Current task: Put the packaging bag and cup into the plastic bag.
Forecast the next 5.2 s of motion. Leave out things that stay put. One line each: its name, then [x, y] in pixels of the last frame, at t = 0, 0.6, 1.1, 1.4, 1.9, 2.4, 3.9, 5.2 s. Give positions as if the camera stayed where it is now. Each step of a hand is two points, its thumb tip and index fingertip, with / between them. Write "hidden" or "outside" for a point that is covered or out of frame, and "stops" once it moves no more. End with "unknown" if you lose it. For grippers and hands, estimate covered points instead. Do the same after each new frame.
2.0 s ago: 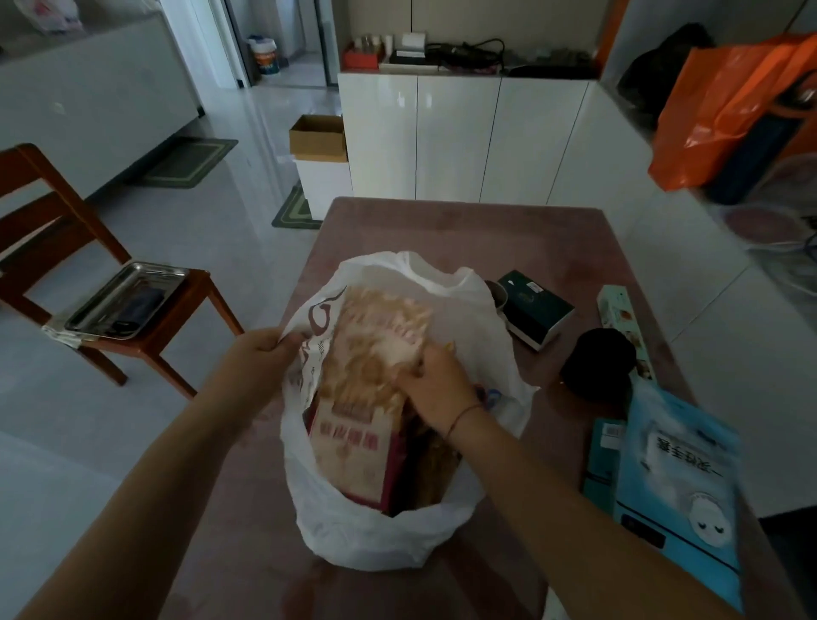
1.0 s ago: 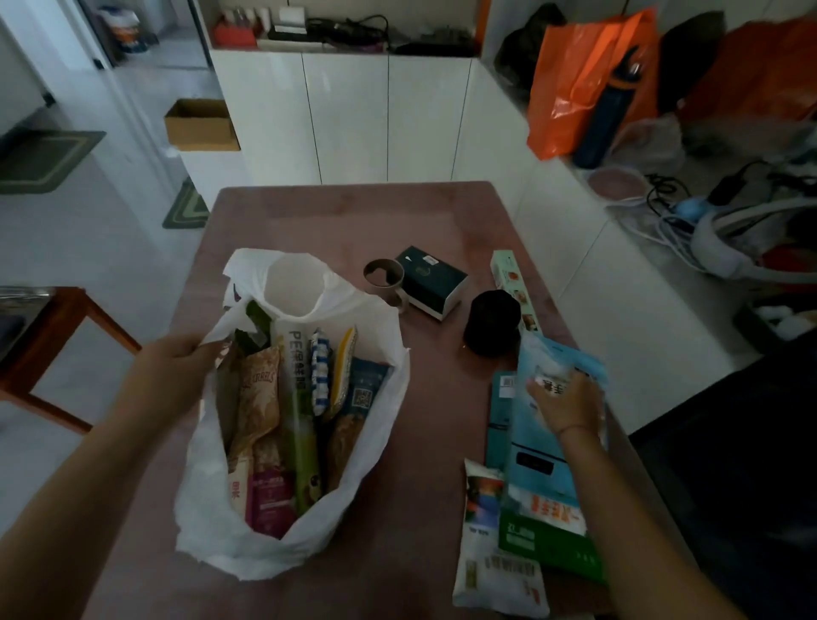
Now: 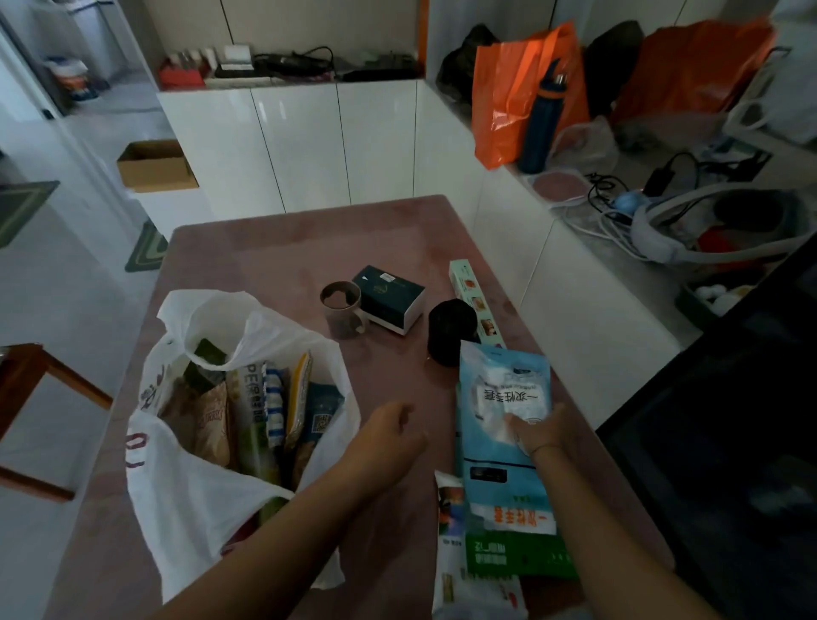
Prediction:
white plastic shopping bag: [236, 435] [236, 435] [236, 435] [233, 465] [215, 485] [222, 455] [208, 463] [238, 431]
light blue disposable glove pack: [506, 428] [491, 376] [432, 340] [386, 304] [205, 414] [194, 444] [200, 452] [200, 452]
green and white pack with orange lettering: [517, 537] [473, 471] [360, 474] [237, 465] [237, 465] [237, 465] [197, 387] [180, 423]
left hand: [427, 427]/[414, 395] [441, 381]/[461, 416] [383, 415]/[386, 410] [289, 522]/[280, 460] [149, 439]/[93, 360] [130, 412]/[141, 359] [121, 411]/[107, 346] [129, 363]/[115, 346]
right hand: [498, 413]/[536, 411] [497, 354]/[502, 345] [453, 322]/[458, 310] [411, 297]/[422, 279] [229, 425]/[225, 399] [194, 420]/[227, 388] [239, 327]/[258, 305] [308, 244]/[301, 273]

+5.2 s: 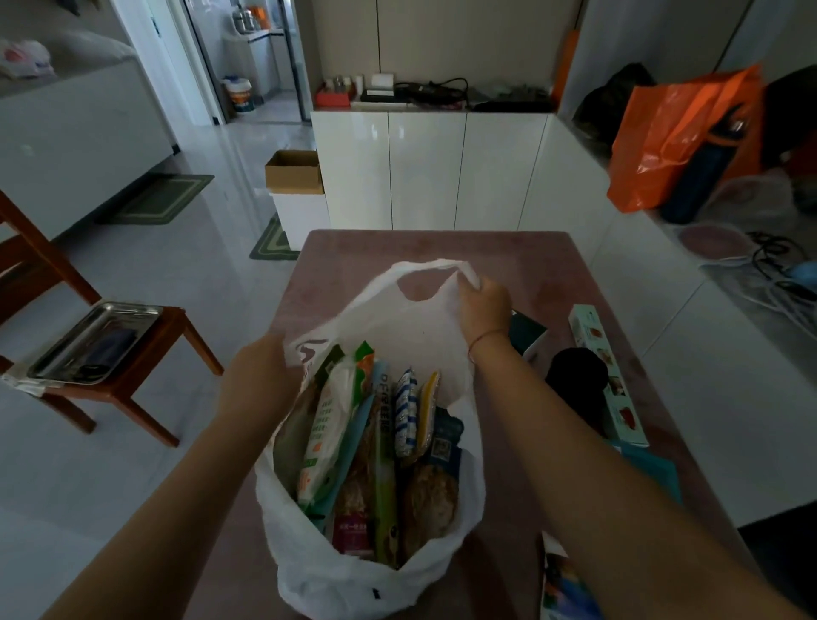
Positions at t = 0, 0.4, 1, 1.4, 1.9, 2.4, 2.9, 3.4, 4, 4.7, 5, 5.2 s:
white plastic shopping bag: [377, 441] [387, 432] [385, 437] [385, 438] [386, 443] [380, 441] [377, 443] [456, 429] [530, 456] [527, 446] [538, 444] [534, 449]
beige metal-lined mug: [462, 332] [462, 332] [484, 322] [565, 278] [400, 487] [410, 490] [606, 505] stops
white packet with colorful picture: [566, 582] [566, 582] [566, 582] [566, 582] [566, 582] [566, 582] [566, 582] [566, 582] [566, 582] [656, 587] outside [604, 438]
left hand: [300, 354]/[288, 336] [311, 336]/[316, 346] [319, 337]/[318, 352] [320, 338]/[321, 354] [303, 331]/[308, 354] [348, 336]/[314, 298] [346, 376]/[279, 326] [385, 341]/[381, 362] [528, 370]/[497, 301] [540, 577]/[548, 568] [585, 619]/outside [606, 600]/[600, 601]
right hand: [465, 272]/[456, 299] [482, 323]/[490, 307] [465, 344]/[470, 342] [539, 299]/[547, 292] [418, 520]/[418, 494] [416, 505]/[404, 431] [469, 418]/[496, 400] [555, 368]/[538, 357] [620, 489]/[617, 512] [637, 530]/[647, 529] outside [604, 389]/[604, 377]

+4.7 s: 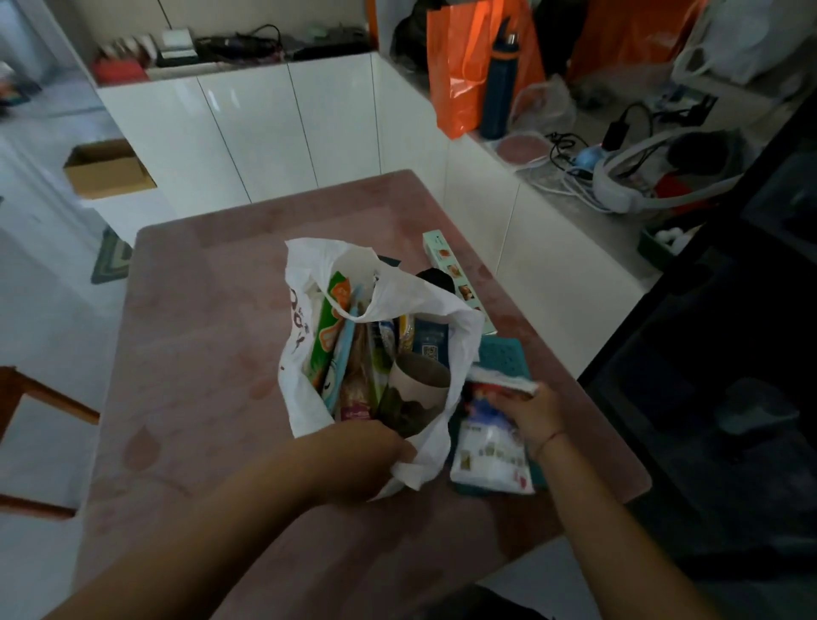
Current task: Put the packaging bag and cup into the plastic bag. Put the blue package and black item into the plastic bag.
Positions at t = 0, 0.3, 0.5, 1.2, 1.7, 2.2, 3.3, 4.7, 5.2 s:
white plastic shopping bag: [377, 364] [370, 357] [359, 362] [376, 351] [377, 369] [373, 373] [381, 373] [365, 380] [360, 345]
white packet with colorful picture: [495, 431] [526, 252] [386, 327] [374, 363] stops
teal flat package: [504, 371] [504, 371] [504, 371] [498, 418] [533, 352] [359, 354] [355, 365] [332, 390] [332, 390]
long mint green carton: [457, 279] [457, 279] [457, 279] [457, 279] [481, 244] hidden hidden hidden hidden
left hand: [394, 461]/[407, 452] [416, 473]/[434, 472] [420, 451]/[427, 456] [423, 373]/[440, 365] [292, 311]/[246, 290] [275, 305]/[279, 338] [286, 307]/[298, 332] [291, 294]/[287, 233] [353, 208]/[359, 223]
right hand: [485, 397]/[493, 393] [562, 224]/[566, 210] [396, 291]/[404, 281] [482, 383]/[529, 386] [541, 312]/[554, 321] [370, 324]/[374, 313] [345, 346]/[341, 331] [439, 265]/[446, 237] [406, 294]/[422, 268]

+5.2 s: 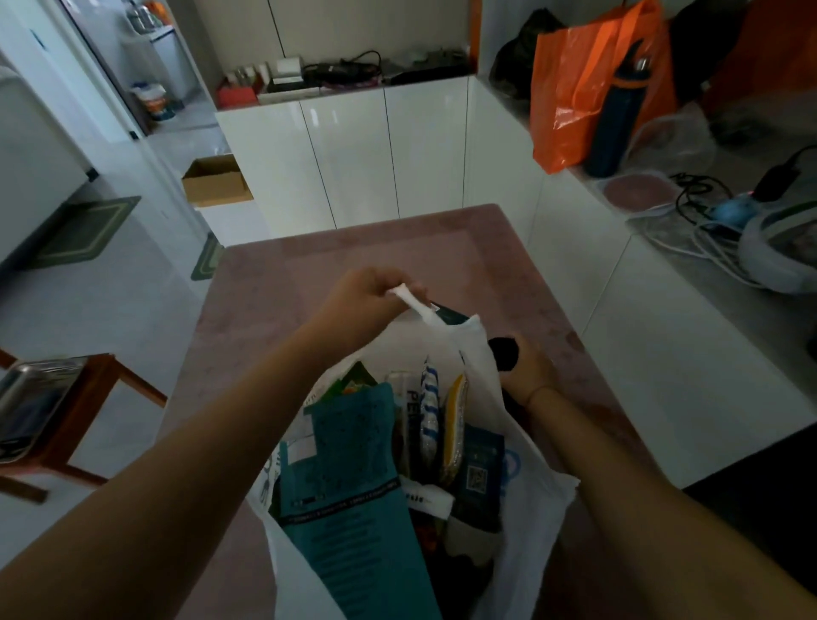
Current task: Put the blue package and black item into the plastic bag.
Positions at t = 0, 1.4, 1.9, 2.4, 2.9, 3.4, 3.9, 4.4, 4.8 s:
white plastic shopping bag: [408, 467] [386, 465] [390, 471] [394, 476] [392, 516] [366, 524] [354, 518] [324, 577] [342, 583]
black round item: [503, 355] [371, 354] stops
dark green and white box: [449, 313] [449, 313] [449, 313] [498, 279] [358, 459] [344, 459] [311, 458] [118, 604] [118, 604]
left hand: [424, 288]/[429, 306] [397, 397]/[368, 295] unknown
right hand: [476, 369]/[499, 336] [563, 259]/[547, 291] unknown

